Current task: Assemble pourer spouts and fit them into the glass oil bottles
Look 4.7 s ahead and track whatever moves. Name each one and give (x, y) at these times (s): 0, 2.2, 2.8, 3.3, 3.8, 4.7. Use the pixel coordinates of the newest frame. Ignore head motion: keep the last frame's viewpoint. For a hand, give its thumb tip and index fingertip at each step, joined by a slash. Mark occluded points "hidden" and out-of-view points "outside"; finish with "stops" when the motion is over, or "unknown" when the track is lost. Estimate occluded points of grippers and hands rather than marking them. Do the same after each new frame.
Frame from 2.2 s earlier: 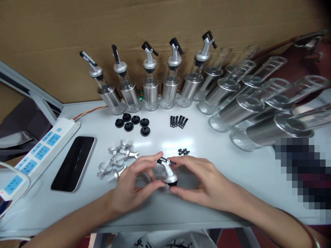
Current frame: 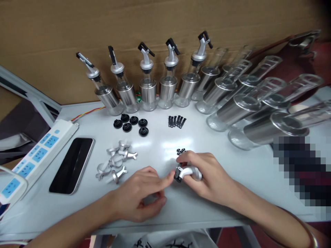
assembled silver pourer spout with black lever: (189, 172) (235, 54) (235, 52) (283, 27) hidden hidden
glass oil bottle with steel sleeve: (218, 92) (210, 96) (206, 94) (185, 117) (155, 161) (148, 155)
right hand: (186, 169)/(182, 172) (225, 68)/(237, 40) (234, 61)/(229, 44) unknown

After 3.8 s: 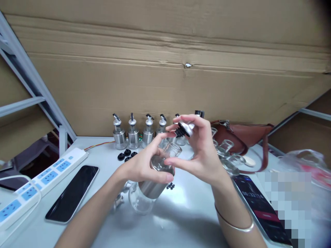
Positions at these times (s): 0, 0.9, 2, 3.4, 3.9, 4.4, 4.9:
assembled silver pourer spout with black lever: (187, 127) (177, 134) (186, 126) (202, 128) (199, 130) stops
glass oil bottle with steel sleeve: (153, 179) (151, 170) (173, 144) (190, 144) stops
left hand: (174, 181)/(175, 137) (170, 174)/(167, 131) (174, 158)/(166, 123) (155, 149)/(159, 145) unknown
right hand: (162, 159)/(179, 119) (163, 154)/(159, 128) (187, 137)/(179, 136) (196, 130)/(195, 128) (168, 168)/(166, 172) (165, 174)/(163, 177) (171, 168)/(170, 171)

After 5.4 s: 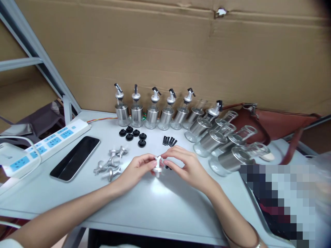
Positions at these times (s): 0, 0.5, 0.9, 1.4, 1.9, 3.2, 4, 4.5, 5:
small black spout tip cap: hidden hidden hidden (172, 166) (168, 157) (166, 156) (165, 156) (167, 157) (169, 159)
left hand: (161, 163)/(163, 168) (159, 165)/(158, 168) (158, 177)/(160, 167) (157, 176)/(157, 166) (158, 176)/(160, 165) (154, 175)/(158, 163) (153, 172)/(155, 160) (155, 176)/(160, 163) (156, 179)/(160, 163)
right hand: (164, 160)/(161, 161) (160, 165)/(158, 165) (170, 160)/(167, 161) (177, 166)/(174, 168) (168, 157)/(166, 157) (168, 155)/(165, 157) (163, 162)/(161, 167) (167, 155)/(156, 158) (169, 155)/(160, 160)

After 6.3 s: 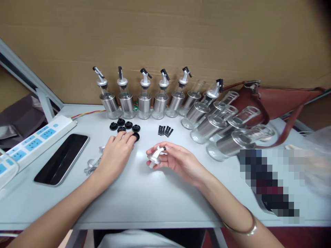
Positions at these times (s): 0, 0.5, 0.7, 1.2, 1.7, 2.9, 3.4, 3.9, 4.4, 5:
silver spout body: (156, 156) (158, 155) (162, 150) (158, 148) (156, 151) (157, 153) (157, 155) (157, 157) (156, 159) (154, 159)
small black spout tip cap: (164, 148) (167, 148) (171, 143) (162, 156) (167, 154) hidden (168, 156) (168, 157) (169, 158) hidden
black ribbed stopper: (136, 136) (138, 140) (145, 151) (144, 150) (145, 149) (149, 154) (149, 155) (150, 158) (148, 159) (146, 158)
left hand: (132, 143)/(135, 141) (135, 144)/(137, 146) (140, 149)/(140, 153) (143, 148)/(143, 152) (144, 149)/(143, 152) (145, 158)/(146, 150) (146, 155)/(145, 152) (146, 157)/(146, 157) (144, 156)/(151, 148) (142, 155)/(156, 153)
right hand: (163, 145)/(156, 150) (165, 143)/(157, 151) (165, 145)/(159, 147) (158, 151)/(160, 147) (157, 155)/(158, 151) (157, 153)/(156, 150) (156, 157)/(156, 155) (158, 159)/(157, 160) (157, 162)/(155, 160) (155, 160)/(152, 161)

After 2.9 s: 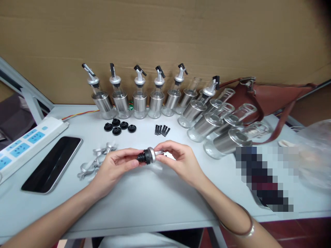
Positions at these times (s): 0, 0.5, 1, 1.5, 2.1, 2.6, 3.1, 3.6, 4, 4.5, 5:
silver spout body: (154, 155) (153, 157) (153, 159) (153, 162) (150, 162) (150, 165) (150, 165) (149, 159) (145, 153) (147, 158) (146, 165)
black ribbed stopper: (145, 157) (144, 159) (145, 162) (144, 163) (142, 162) (143, 166) (144, 166) (144, 162) (143, 158) (146, 163) (146, 169)
left hand: (141, 161)/(141, 153) (141, 158)/(141, 155) (141, 160)/(141, 160) (139, 159)/(147, 150) (137, 158)/(152, 155) (139, 162)/(148, 160) (140, 162)/(147, 162) (140, 162)/(143, 160) (144, 159)/(139, 157) (149, 168)/(146, 157) (145, 180)/(142, 170)
right hand: (153, 155)/(153, 152) (152, 159)/(152, 157) (155, 161)/(154, 163) (154, 165)/(151, 163) (151, 163)/(148, 163) (152, 165)/(146, 168) (151, 166)/(147, 168) (152, 161)/(143, 160) (150, 164)/(146, 157) (151, 169)/(146, 162) (152, 178)/(148, 170)

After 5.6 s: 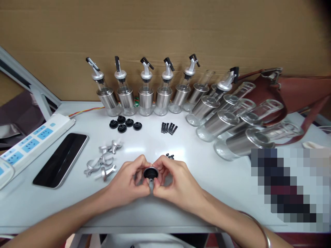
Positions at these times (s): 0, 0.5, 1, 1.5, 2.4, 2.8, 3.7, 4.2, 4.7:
silver spout body: (151, 169) (151, 161) (155, 161) (151, 158) (151, 162) (153, 162) (153, 164) (152, 163) (152, 159)
black ribbed stopper: (151, 174) (150, 166) (153, 171) (151, 167) (151, 171) (152, 173) (153, 173) (151, 172) (153, 170)
black spout lever: (175, 130) (175, 130) (175, 130) (175, 130) (180, 140) (178, 137) (157, 154) (155, 152) (152, 150)
left hand: (148, 183)/(147, 177) (149, 167)/(151, 160) (151, 172)/(156, 160) (152, 171)/(151, 160) (152, 173)/(145, 156) (155, 175)/(146, 144) (155, 176)/(153, 145) (156, 177)/(152, 145) (155, 176)/(149, 142)
right hand: (155, 182)/(154, 176) (150, 177)/(150, 162) (154, 176)/(162, 169) (154, 167)/(156, 162) (186, 146)/(186, 145) (184, 144)/(183, 146) (162, 159)/(164, 162) (156, 173)/(156, 161) (157, 166)/(154, 156)

